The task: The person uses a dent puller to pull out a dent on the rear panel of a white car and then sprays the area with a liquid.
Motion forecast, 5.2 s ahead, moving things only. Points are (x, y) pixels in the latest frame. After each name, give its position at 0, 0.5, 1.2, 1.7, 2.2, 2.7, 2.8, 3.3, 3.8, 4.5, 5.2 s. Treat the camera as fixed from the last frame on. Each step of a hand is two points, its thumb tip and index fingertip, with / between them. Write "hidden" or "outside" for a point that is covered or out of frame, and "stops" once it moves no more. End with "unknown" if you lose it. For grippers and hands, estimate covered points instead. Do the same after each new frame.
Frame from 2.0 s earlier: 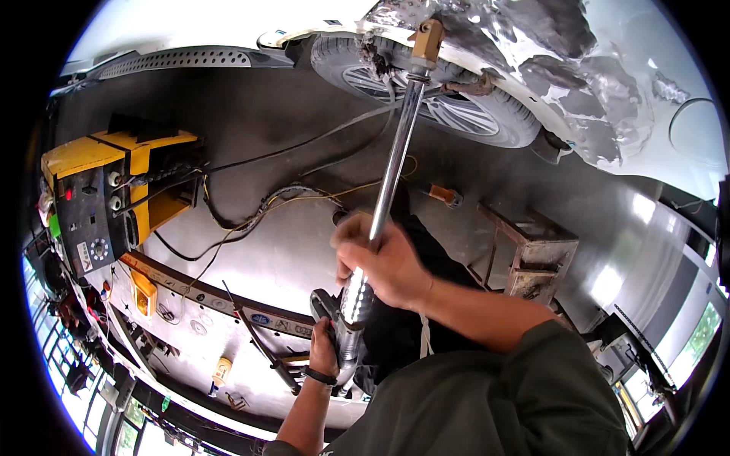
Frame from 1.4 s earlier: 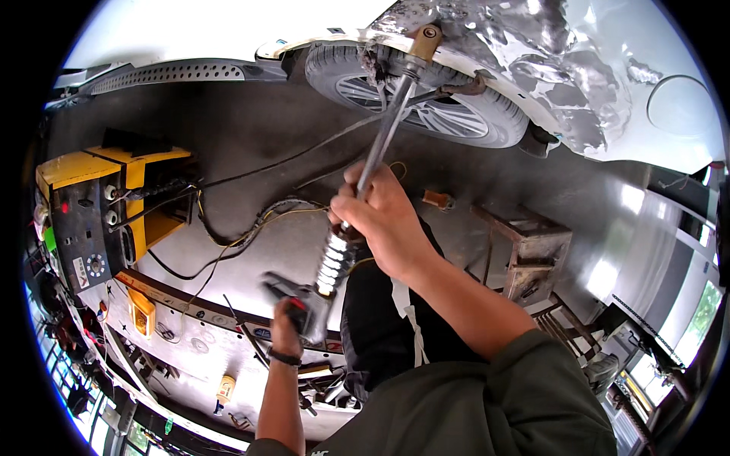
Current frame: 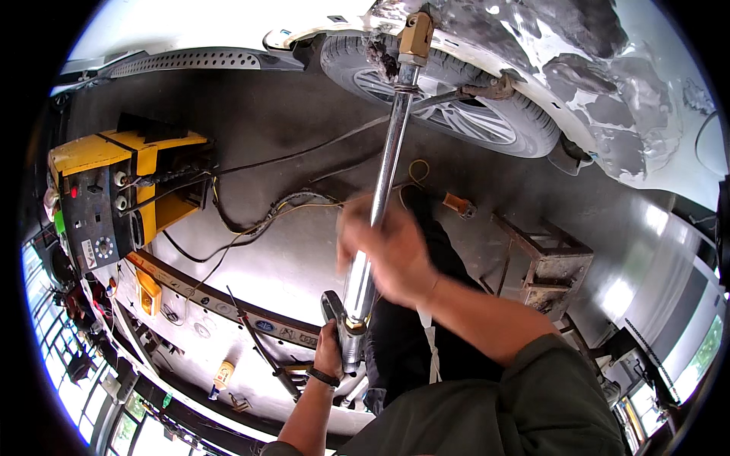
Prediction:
slide hammer dent puller: (382, 194) (355, 183) (377, 191) (380, 192) (385, 190) (385, 194) (377, 195) (386, 193) (384, 200) (392, 194) (387, 194)
left hand: (329, 318)/(350, 320) (281, 315)/(290, 307) (315, 307)/(327, 308) (329, 322)/(340, 320) (316, 314)/(342, 311) (315, 312)/(336, 311) (298, 313)/(314, 309) (345, 309)/(362, 327) (333, 319)/(350, 318) (327, 311)/(346, 311) (307, 317)/(318, 311)
right hand: (345, 237)/(345, 228) (325, 198)/(335, 171) (339, 223)/(354, 202) (348, 212)/(364, 202) (330, 244)/(338, 242) (334, 249)/(337, 240) (327, 244)/(329, 225) (351, 213)/(361, 188) (353, 229)/(364, 211) (343, 241)/(347, 239) (333, 239)/(337, 221)

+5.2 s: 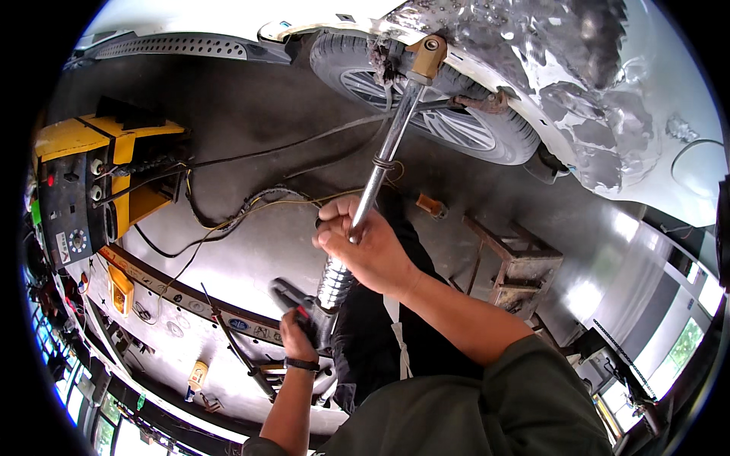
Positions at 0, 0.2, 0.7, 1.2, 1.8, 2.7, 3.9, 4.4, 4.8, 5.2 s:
slide hammer dent puller: (371, 194) (366, 186) (371, 191) (364, 191) (350, 189) (358, 195) (347, 194) (350, 197) (339, 185) (360, 194)
left hand: (285, 316)/(296, 309) (280, 317)/(289, 311) (304, 319)/(306, 313) (303, 318)/(316, 318) (278, 305)/(298, 303) (304, 317)/(316, 318) (285, 315)/(306, 310) (281, 314)/(302, 312) (255, 326)/(265, 319) (299, 318)/(306, 313)
right hand: (324, 237)/(327, 219) (337, 199)/(335, 183) (346, 213)/(354, 200) (342, 209)/(350, 200) (315, 197)/(316, 194) (328, 200)/(339, 182) (311, 242)/(316, 235) (310, 246)/(313, 236) (318, 180)/(326, 154) (336, 206)/(345, 184)

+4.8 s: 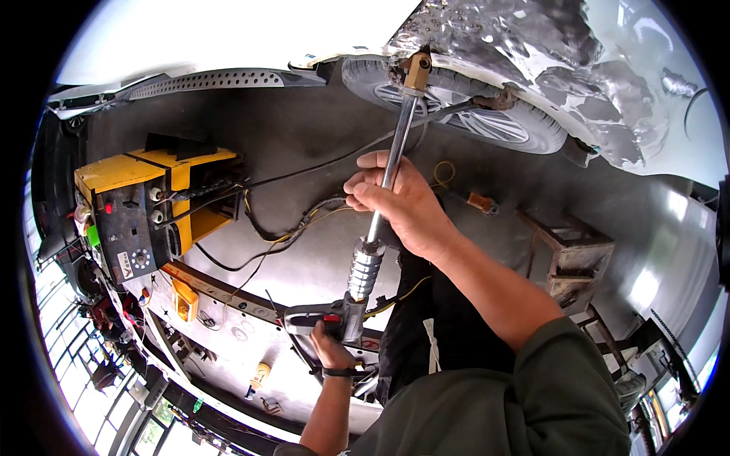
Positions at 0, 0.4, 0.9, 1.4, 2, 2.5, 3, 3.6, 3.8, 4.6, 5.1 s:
slide hammer dent puller: (384, 192) (406, 197) (395, 202) (395, 199) (387, 198) (361, 184) (382, 197) (383, 195) (385, 194) (375, 188) (385, 192)
left hand: (317, 324)/(326, 317) (358, 316)/(365, 311) (368, 314)/(387, 319) (372, 318)/(389, 318) (348, 304)/(365, 312) (280, 294)/(295, 291) (339, 297)/(358, 306) (345, 307)/(363, 313) (345, 301)/(362, 313) (307, 312)/(316, 307) (349, 311)/(359, 318)
right hand: (360, 189)/(365, 167) (377, 210)/(385, 190) (370, 231)/(380, 210) (371, 214)/(378, 206) (347, 237)/(348, 236) (331, 197)/(340, 181) (346, 215)/(360, 204) (346, 220)/(359, 208) (338, 239)/(344, 235) (339, 228)/(343, 205) (354, 203)/(365, 180)

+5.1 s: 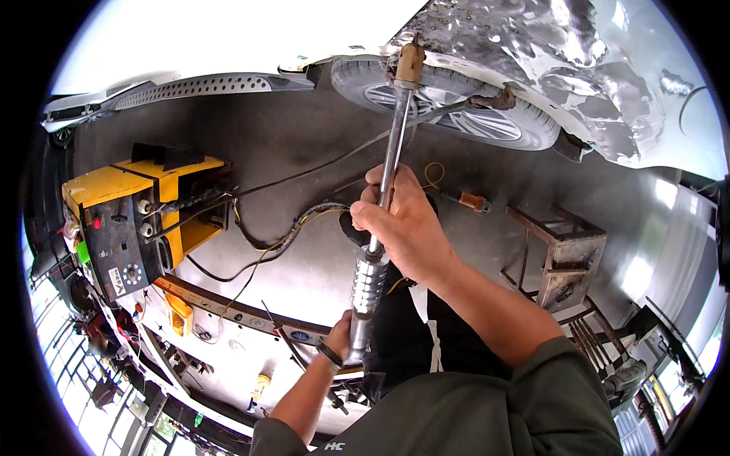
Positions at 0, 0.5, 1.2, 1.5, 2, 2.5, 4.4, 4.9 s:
slide hammer dent puller: (384, 196) (384, 197) (381, 198) (377, 204) (382, 262) (409, 218) (392, 227) (374, 223)
left hand: (350, 317)/(361, 324) (333, 320)/(349, 318) (327, 330)/(345, 326) (323, 338)/(345, 335) (313, 355)/(331, 350) (345, 339)/(367, 337) (347, 342)/(348, 332) (328, 354)/(323, 351)
right hand: (359, 209)/(367, 185) (360, 210)/(371, 191) (355, 227)/(360, 215) (350, 176)/(348, 174) (337, 307)/(340, 305) (374, 269)/(377, 268) (393, 248)/(396, 230) (383, 261)/(378, 232)

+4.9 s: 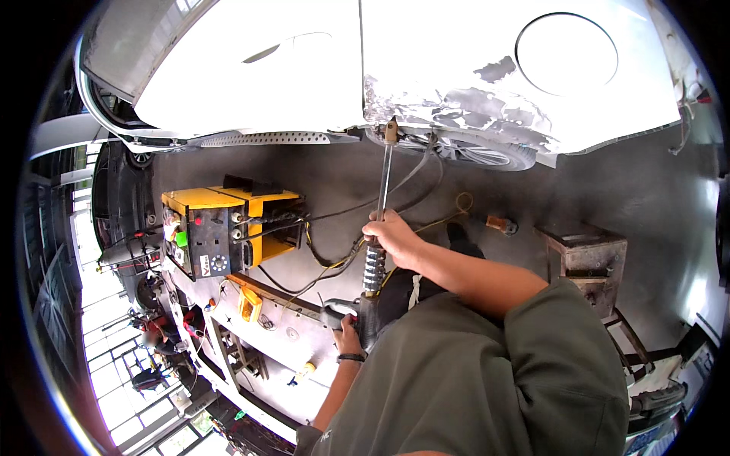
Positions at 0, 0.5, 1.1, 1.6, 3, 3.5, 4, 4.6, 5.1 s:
slide hammer dent puller: (379, 222) (398, 226) (407, 228) (411, 231) (400, 229) (405, 226) (400, 228) (408, 230) (408, 225)
left hand: (351, 320)/(350, 322) (372, 320)/(367, 309) (367, 309)/(377, 314) (372, 313)/(388, 310) (373, 301)/(387, 305) (379, 301)/(395, 305) (378, 305)/(391, 308) (387, 316)/(390, 310) (387, 318)/(387, 310)
right hand: (364, 230)/(368, 219) (377, 236)/(387, 234) (383, 237)/(387, 239) (389, 237)/(393, 239) (379, 235)/(386, 240) (387, 227)/(392, 228) (382, 221)/(388, 223) (385, 242)/(389, 241) (383, 235)/(386, 236)

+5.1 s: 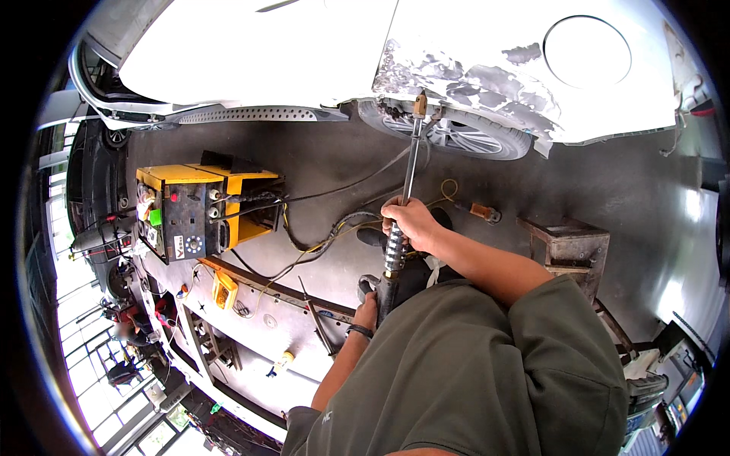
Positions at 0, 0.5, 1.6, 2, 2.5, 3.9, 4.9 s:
left hand: (376, 302)/(375, 293) (371, 292)/(379, 293) (362, 287)/(364, 290) (374, 284)/(389, 290) (373, 284)/(388, 292) (380, 279)/(389, 297) (381, 287)/(394, 297)
right hand: (383, 209)/(386, 211) (392, 167)/(396, 175) (388, 183)/(393, 179) (377, 192)/(385, 185) (380, 184)/(386, 184) (383, 188)/(389, 184) (379, 205)/(383, 205)

